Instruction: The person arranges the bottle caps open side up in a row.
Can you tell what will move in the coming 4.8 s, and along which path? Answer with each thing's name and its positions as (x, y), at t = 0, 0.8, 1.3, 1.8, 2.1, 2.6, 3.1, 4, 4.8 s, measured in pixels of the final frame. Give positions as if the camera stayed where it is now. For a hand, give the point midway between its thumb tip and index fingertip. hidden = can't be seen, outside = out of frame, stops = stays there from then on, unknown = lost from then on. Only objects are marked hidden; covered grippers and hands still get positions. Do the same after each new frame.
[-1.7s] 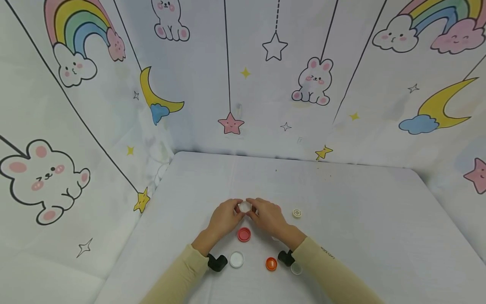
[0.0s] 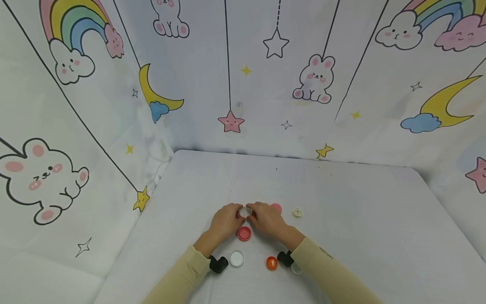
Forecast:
left hand: (244, 214) (244, 215) (244, 213) (247, 209) (253, 209) (264, 212) (268, 213) stops
right hand: (248, 214) (248, 214) (248, 213) (253, 208) (260, 208) (269, 209) (276, 210) (280, 212) (279, 212)

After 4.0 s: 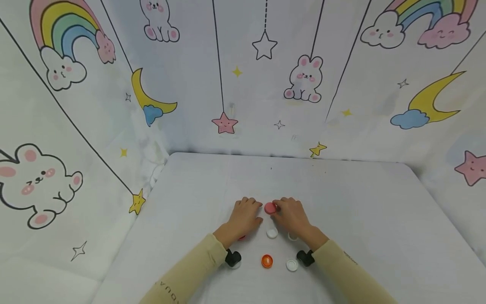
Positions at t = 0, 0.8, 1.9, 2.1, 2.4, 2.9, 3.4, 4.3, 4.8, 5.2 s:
pinkish-red bottle cap: (270, 208) (269, 209) (269, 208) (269, 208) (269, 205) (269, 202) (270, 199) stops
left hand: (263, 213) (266, 213) (267, 210) (268, 209) (267, 206) (269, 204) (270, 200) (267, 195) (266, 196) (269, 200)
right hand: (274, 210) (274, 210) (273, 211) (273, 209) (272, 207) (273, 204) (273, 200) stops

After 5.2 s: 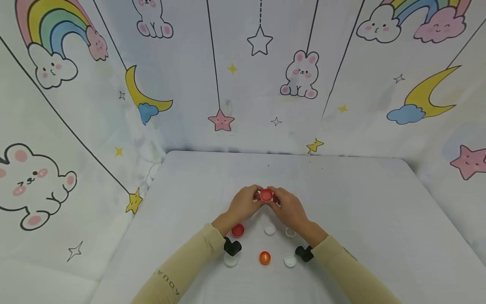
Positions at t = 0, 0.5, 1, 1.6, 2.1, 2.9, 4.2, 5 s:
pinkish-red bottle cap: (267, 195) (266, 201) (266, 206) (265, 209) (265, 209) hidden hidden hidden
left hand: (266, 197) (265, 203) (264, 207) (264, 209) (266, 208) (281, 206) (286, 209) (288, 208)
right hand: (268, 197) (269, 203) (268, 209) (268, 211) (270, 208) (288, 210) (293, 210) (292, 210)

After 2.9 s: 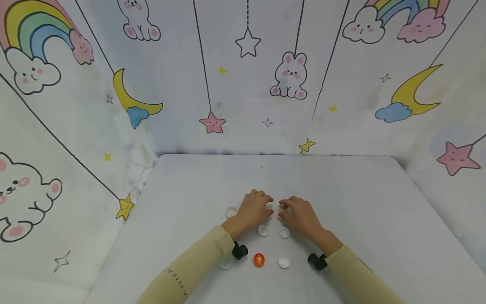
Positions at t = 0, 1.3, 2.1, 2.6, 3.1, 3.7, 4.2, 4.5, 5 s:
left hand: (274, 207) (279, 210) (281, 208) (281, 208) (283, 206) (283, 203) (283, 201) stops

